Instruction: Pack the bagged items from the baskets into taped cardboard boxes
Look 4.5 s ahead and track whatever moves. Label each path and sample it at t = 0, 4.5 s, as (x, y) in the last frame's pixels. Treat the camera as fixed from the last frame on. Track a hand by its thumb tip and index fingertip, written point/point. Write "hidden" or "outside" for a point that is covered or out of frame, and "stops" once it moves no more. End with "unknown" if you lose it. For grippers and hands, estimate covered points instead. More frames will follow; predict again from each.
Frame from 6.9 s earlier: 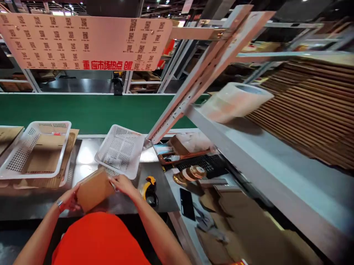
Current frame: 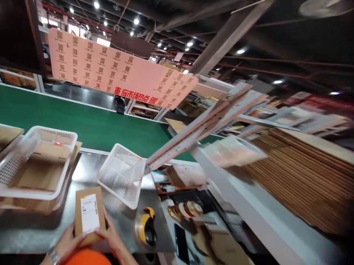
small closed cardboard box: (90, 213) (78, 128)
white shipping label: (90, 213) (77, 124)
foldable brown cardboard carton: (42, 166) (116, 191)
left hand: (87, 230)/(88, 222) (92, 211)/(95, 211)
right hand: (98, 231)/(99, 211) (141, 209)/(144, 189)

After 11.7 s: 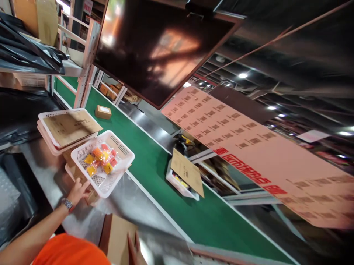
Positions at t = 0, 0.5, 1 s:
left hand: (92, 181)/(85, 179) (98, 176)/(93, 179) (99, 176)/(97, 183)

